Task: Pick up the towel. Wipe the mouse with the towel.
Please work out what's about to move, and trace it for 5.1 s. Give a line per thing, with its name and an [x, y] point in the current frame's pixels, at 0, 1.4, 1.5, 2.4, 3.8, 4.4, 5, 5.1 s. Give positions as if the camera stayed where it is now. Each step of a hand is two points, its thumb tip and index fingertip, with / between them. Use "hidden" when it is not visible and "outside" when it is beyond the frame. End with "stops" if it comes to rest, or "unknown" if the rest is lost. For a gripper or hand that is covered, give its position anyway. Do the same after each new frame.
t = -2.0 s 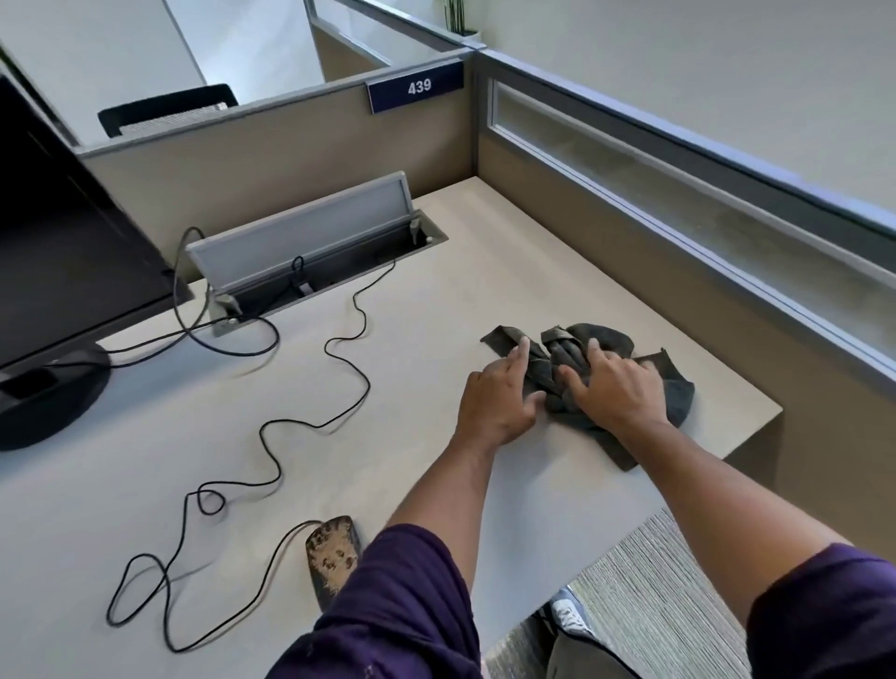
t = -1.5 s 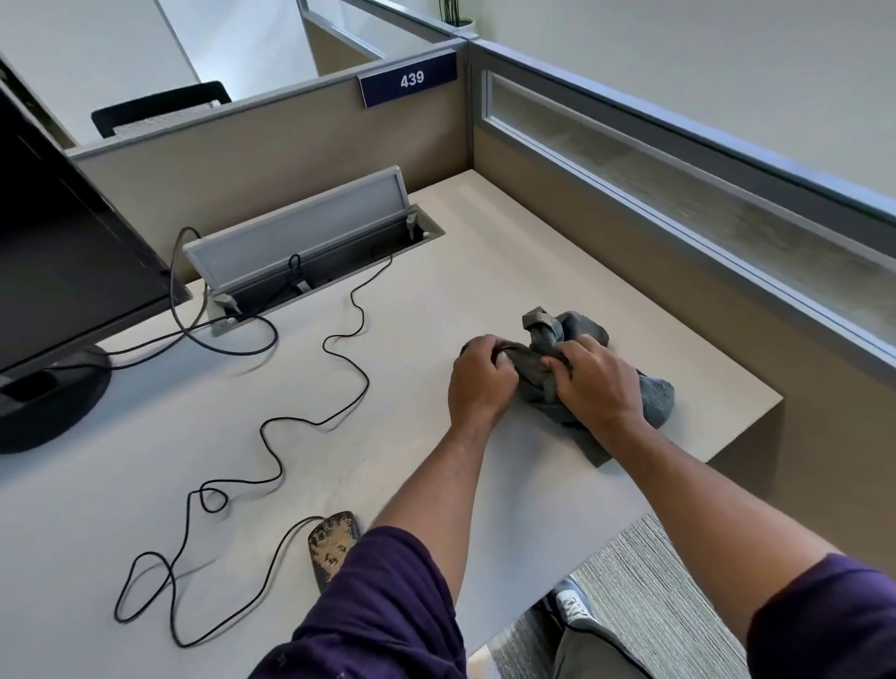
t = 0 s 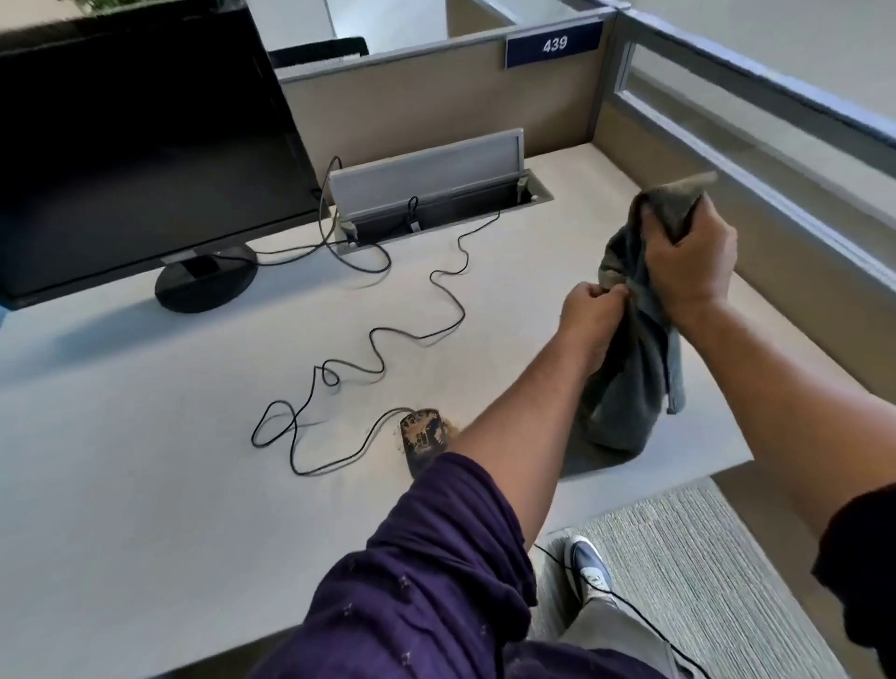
dark gray towel: [640, 329] [602, 404] [600, 405] [595, 404] [565, 408] [560, 410] [551, 413] [550, 412]
left hand: [626, 294]/[620, 304] [450, 493]/[399, 410] [451, 490]/[400, 408] [450, 485]/[411, 409] [453, 489]/[403, 416] stops
right hand: [650, 210]/[667, 222] [494, 407]/[488, 398] [493, 408]/[484, 397] [490, 414]/[472, 394] [461, 411]/[424, 396] [457, 425]/[417, 412] [422, 423]/[418, 408] [423, 427]/[416, 411]

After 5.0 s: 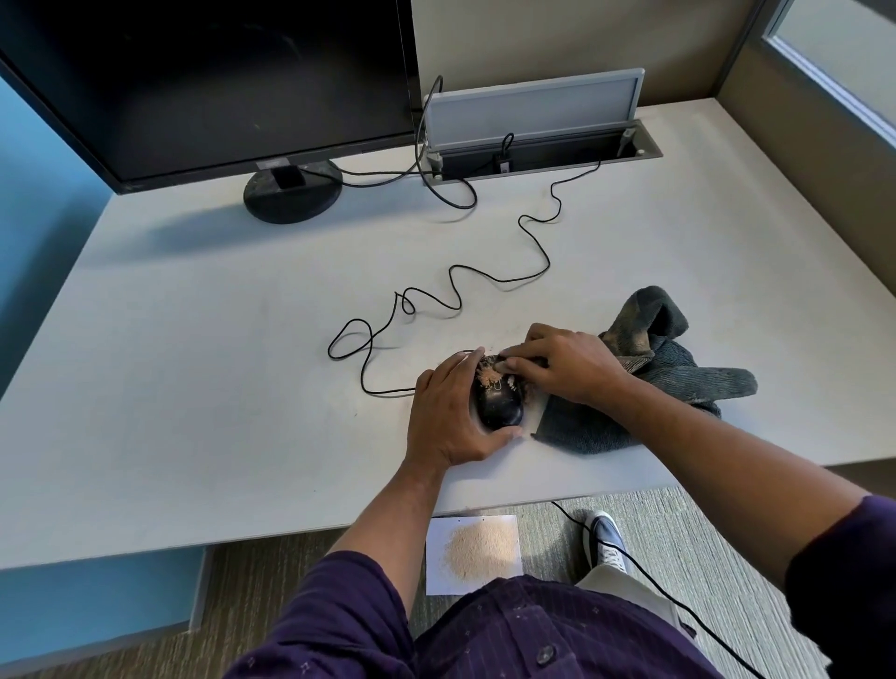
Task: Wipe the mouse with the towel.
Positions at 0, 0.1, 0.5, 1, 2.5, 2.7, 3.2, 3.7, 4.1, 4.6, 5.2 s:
right hand: [504, 362]/[497, 348] [502, 367]/[494, 352] [502, 368]/[499, 364] [501, 368]/[499, 366] [492, 365]/[485, 359] [497, 372]/[487, 365] [504, 370]/[497, 364] [502, 388]/[493, 382] [505, 376]/[499, 373] stops

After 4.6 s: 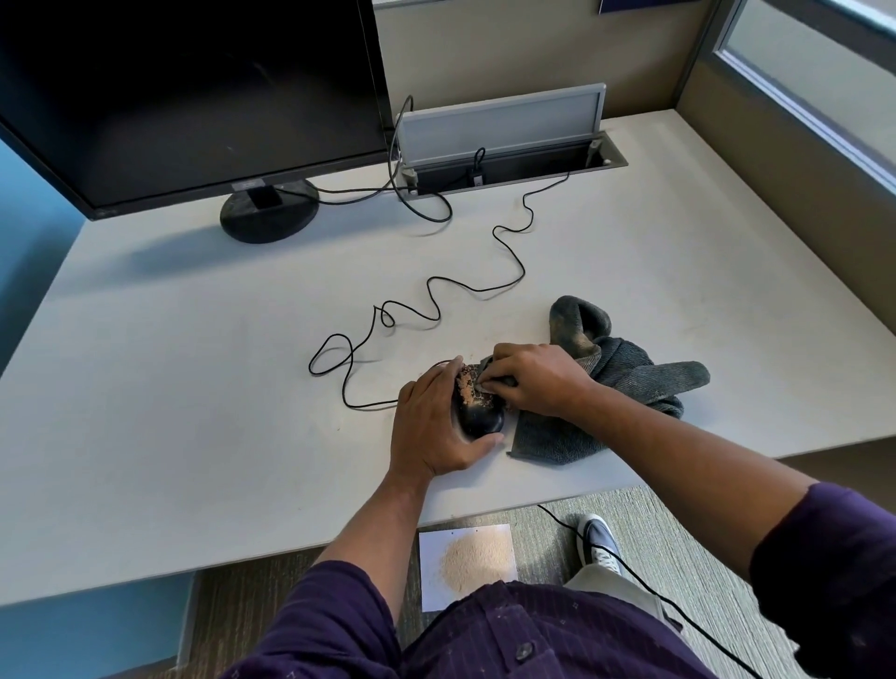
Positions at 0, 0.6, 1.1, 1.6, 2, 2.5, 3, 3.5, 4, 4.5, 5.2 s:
right hand: [482, 384]/[477, 382] [483, 384]/[478, 381] [480, 381]/[474, 376] [473, 382]/[467, 380] [482, 388]/[475, 386] [485, 390]/[478, 388] [467, 378]/[453, 378] [478, 381]/[469, 380] [479, 397]/[464, 391] [481, 396]/[470, 390] [501, 423]/[488, 421]

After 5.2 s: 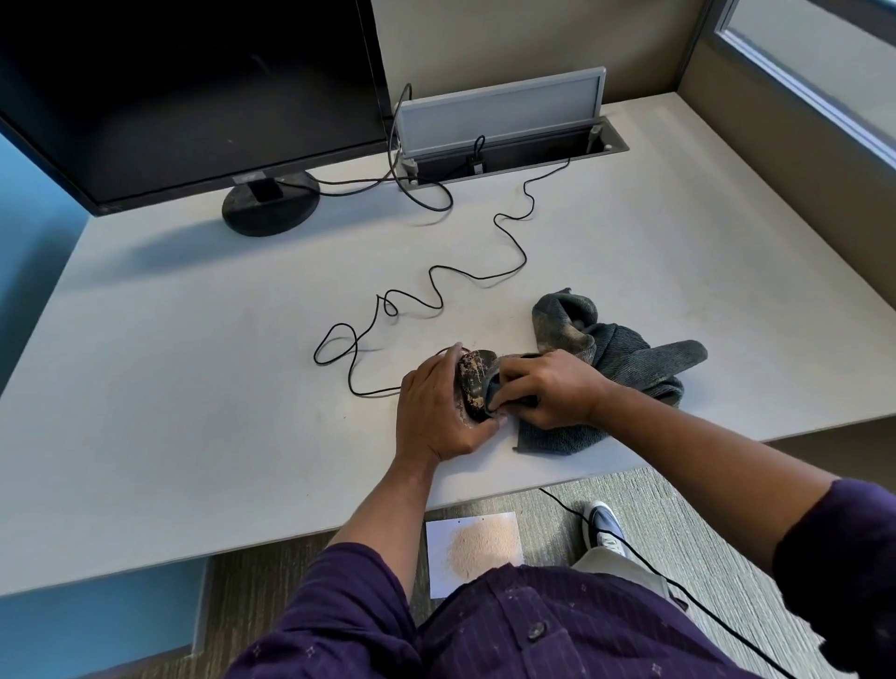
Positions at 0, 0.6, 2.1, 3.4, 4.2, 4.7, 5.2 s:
right hand: [506, 408]/[493, 405] [485, 389]/[477, 384] [485, 400]/[474, 394] [477, 369]/[468, 365] [483, 373]/[475, 369] stops

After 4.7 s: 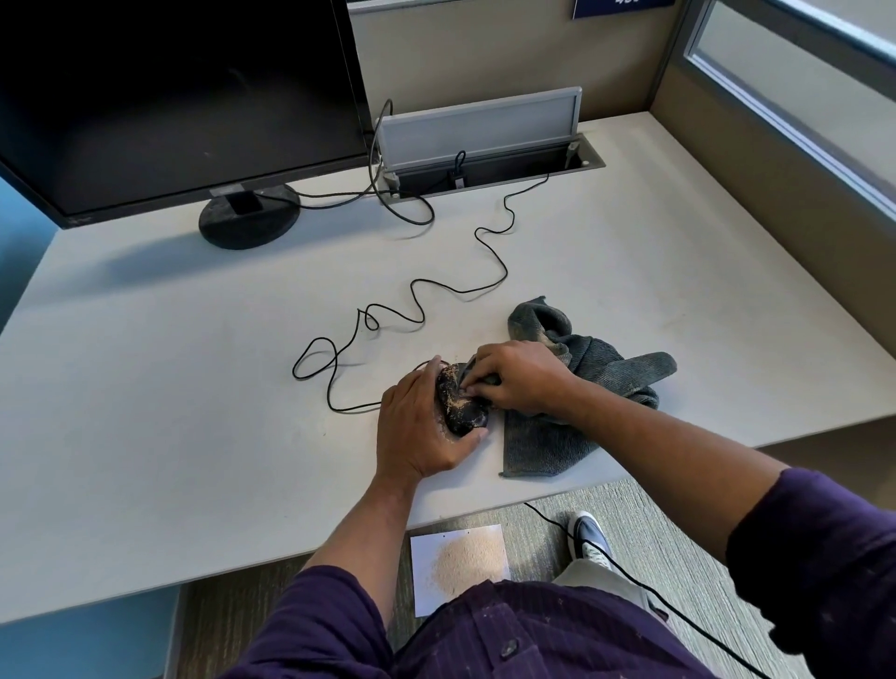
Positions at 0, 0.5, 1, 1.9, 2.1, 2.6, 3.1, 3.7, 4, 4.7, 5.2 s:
right hand: [467, 389]/[461, 385] [468, 384]/[461, 380] [466, 412]/[457, 406] [467, 396]/[460, 388] [466, 391]/[461, 384] [475, 362]/[473, 358] [467, 374]/[464, 371] [468, 380]/[466, 376] [464, 351]/[464, 349] [459, 363]/[442, 366] [458, 371]/[446, 369]

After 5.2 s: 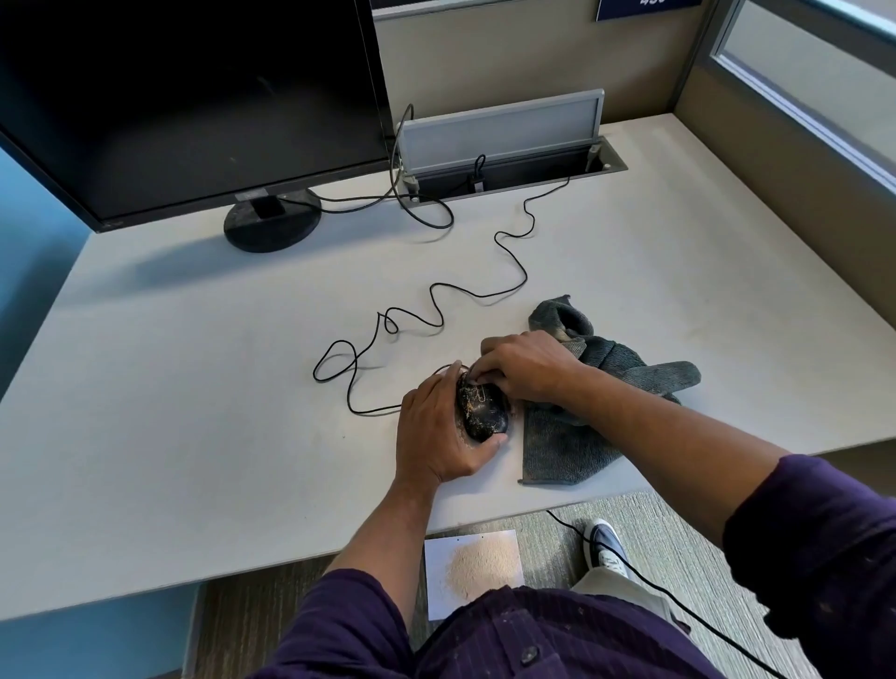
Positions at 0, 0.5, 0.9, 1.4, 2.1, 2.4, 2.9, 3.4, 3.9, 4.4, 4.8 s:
right hand: [478, 376]/[465, 375] [481, 383]/[472, 381] [490, 387]/[482, 385] [484, 378]/[484, 372] [491, 378]/[481, 369] [498, 392]/[487, 391] [493, 390]/[486, 391] [492, 372]/[485, 372] [493, 388]/[488, 382] [498, 392]/[491, 390] [490, 384]/[481, 375]

